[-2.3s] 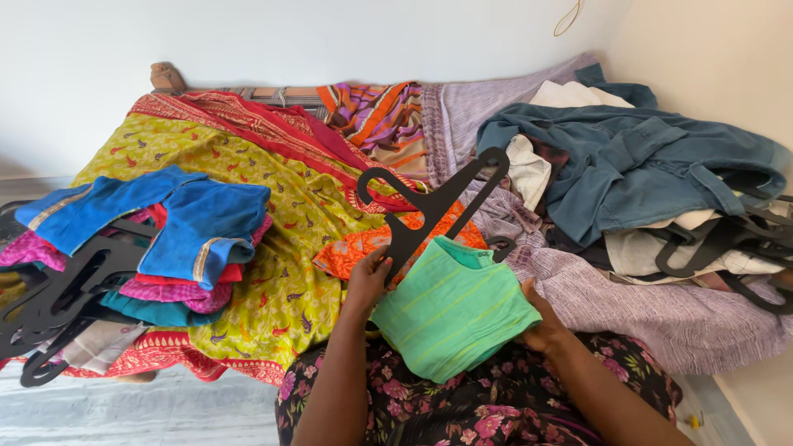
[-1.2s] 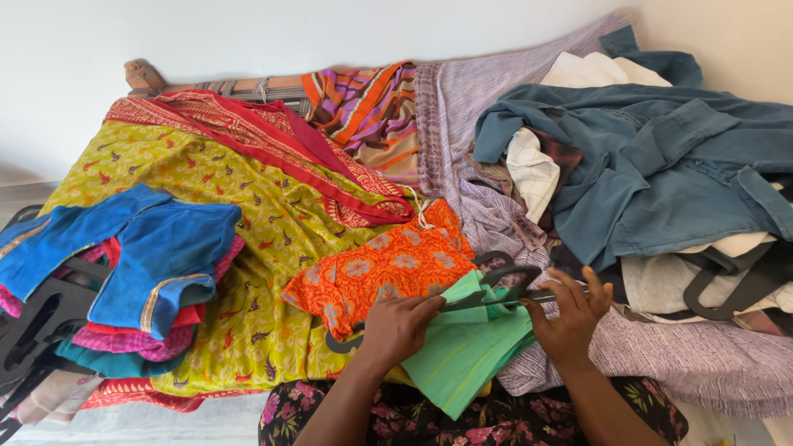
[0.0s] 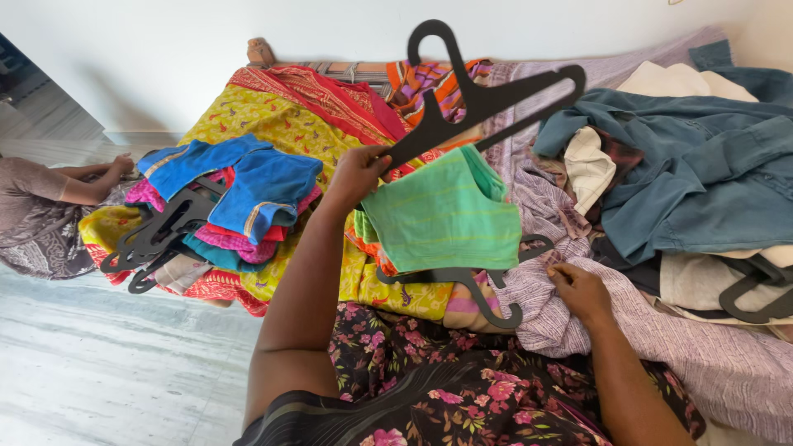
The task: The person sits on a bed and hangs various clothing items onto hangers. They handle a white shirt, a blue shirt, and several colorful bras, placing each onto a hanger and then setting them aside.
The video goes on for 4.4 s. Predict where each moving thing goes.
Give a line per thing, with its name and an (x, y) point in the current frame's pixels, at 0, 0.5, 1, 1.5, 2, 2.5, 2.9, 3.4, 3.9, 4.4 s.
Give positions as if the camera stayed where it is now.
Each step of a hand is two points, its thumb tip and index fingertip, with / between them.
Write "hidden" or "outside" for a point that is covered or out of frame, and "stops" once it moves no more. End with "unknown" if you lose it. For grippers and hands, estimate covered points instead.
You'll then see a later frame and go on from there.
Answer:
green folded blouse: (444, 217) (263, 174) (273, 172) stops
black plastic hanger: (477, 108) (191, 152) (207, 184) stops
orange floral garment: (378, 251) (378, 251) (378, 251) (378, 251) (378, 251) (378, 251) (378, 251) (378, 251) (469, 246) (497, 281)
black plastic hanger: (458, 276) (458, 276) (458, 276) (458, 276) (458, 276) (519, 283) (501, 283) (504, 261) (505, 270) hidden
left hand: (388, 160)/(394, 151) (220, 166)/(221, 163) (144, 372)/(168, 370) (445, 265)/(528, 255) (505, 325)/(510, 300) (511, 345)/(519, 335) (408, 238)/(396, 232) (431, 258)/(427, 249) (414, 228)/(404, 222) (504, 290)/(512, 277)
right hand: (549, 272)/(553, 268) (543, 276)/(548, 270) (542, 285)/(544, 279) (555, 280)/(557, 275) (551, 285)/(551, 278) (577, 268)/(578, 263) (564, 272)/(562, 266) (552, 261)/(554, 256) (554, 272)/(556, 266) (582, 261)/(574, 256)

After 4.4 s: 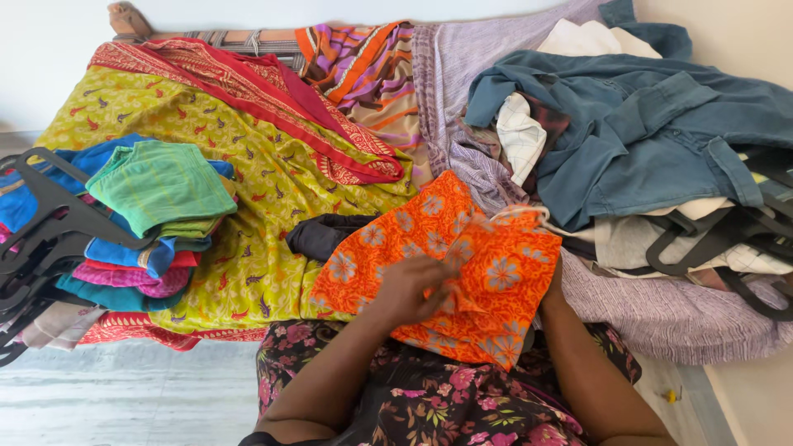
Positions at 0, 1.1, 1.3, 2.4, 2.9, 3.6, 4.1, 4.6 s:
orange floral garment: (440, 273) (441, 278) (435, 278) (476, 306) (478, 306) (446, 251) (397, 231) (305, 285)
black plastic hanger: hidden (446, 288) (523, 313) (483, 344) (539, 406) (534, 132) (517, 90) (348, 245)
left hand: (447, 288)/(453, 272) (472, 316)/(470, 270) (416, 255)/(411, 227) (332, 257)/(331, 223) (353, 295)/(325, 255) (293, 289)/(298, 283) (260, 284)/(246, 269) (472, 293)/(401, 244)
right hand: (517, 234)/(509, 230) (511, 303)/(505, 279) (517, 302)/(505, 277) (560, 229)/(556, 219) (556, 143)/(567, 114) outside outside (294, 57)/(294, 39)

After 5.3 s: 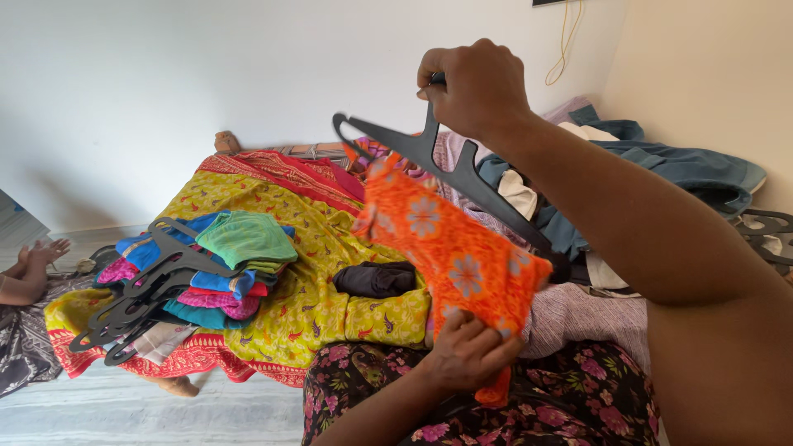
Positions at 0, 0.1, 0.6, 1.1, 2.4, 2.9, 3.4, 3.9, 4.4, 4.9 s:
orange floral garment: (456, 254) (489, 263) (520, 250) (508, 291) (433, 254) (348, 243) (435, 295) (429, 290) (421, 291) (421, 291)
black plastic hanger: (440, 167) (455, 162) (468, 184) (486, 204) (435, 171) (400, 177) (512, 273) (509, 288) (499, 286) (492, 285)
left hand: (506, 350)/(519, 333) (512, 353)/(523, 334) (427, 257)/(399, 228) (392, 258)/(387, 267) (369, 307)/(369, 309) (456, 354)/(460, 332) (431, 383)/(430, 357) (440, 308)/(436, 288) (435, 305)/(421, 288) (387, 278)/(367, 271)
right hand: (424, 92)/(427, 88) (430, 92)/(433, 85) (452, 136)/(452, 125) (475, 150)/(476, 140) (445, 105)/(452, 97) (395, 108)/(391, 100) (523, 217)/(523, 212) (539, 263)/(537, 261) (524, 271)/(524, 267) (510, 278)/(518, 291)

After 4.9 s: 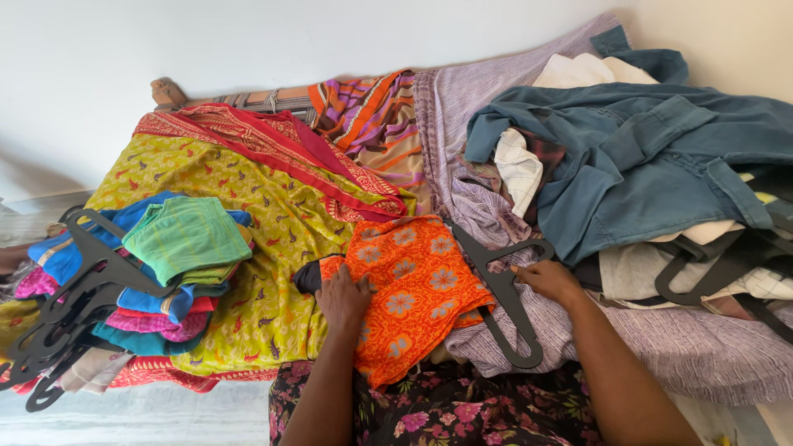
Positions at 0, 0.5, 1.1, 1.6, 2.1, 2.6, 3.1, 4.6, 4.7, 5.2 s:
orange floral garment: (406, 291) (413, 292) (434, 280) (404, 289) (396, 293) (403, 288) (409, 290) (400, 173) (359, 137) (146, 249)
black plastic hanger: (493, 275) (498, 276) (513, 312) (498, 278) (496, 280) (485, 277) (487, 266) (303, 125) (252, 104) (103, 301)
left hand: (366, 277)/(343, 267) (388, 252)/(387, 241) (512, 279)/(520, 250) (375, 289)/(358, 270) (467, 353)/(466, 316) (467, 352)/(463, 314) (518, 365)/(487, 305) (289, 185)/(281, 160) (248, 168)/(239, 146) (119, 303)/(120, 297)
right hand: (515, 270)/(524, 281) (515, 274)/(528, 285) (521, 283)/(525, 281) (519, 273)/(524, 280) (523, 257)/(521, 249) (503, 253)/(495, 249) (489, 262)/(482, 256) (459, 314)/(457, 305) (460, 312)/(460, 304) (467, 307)/(469, 301)

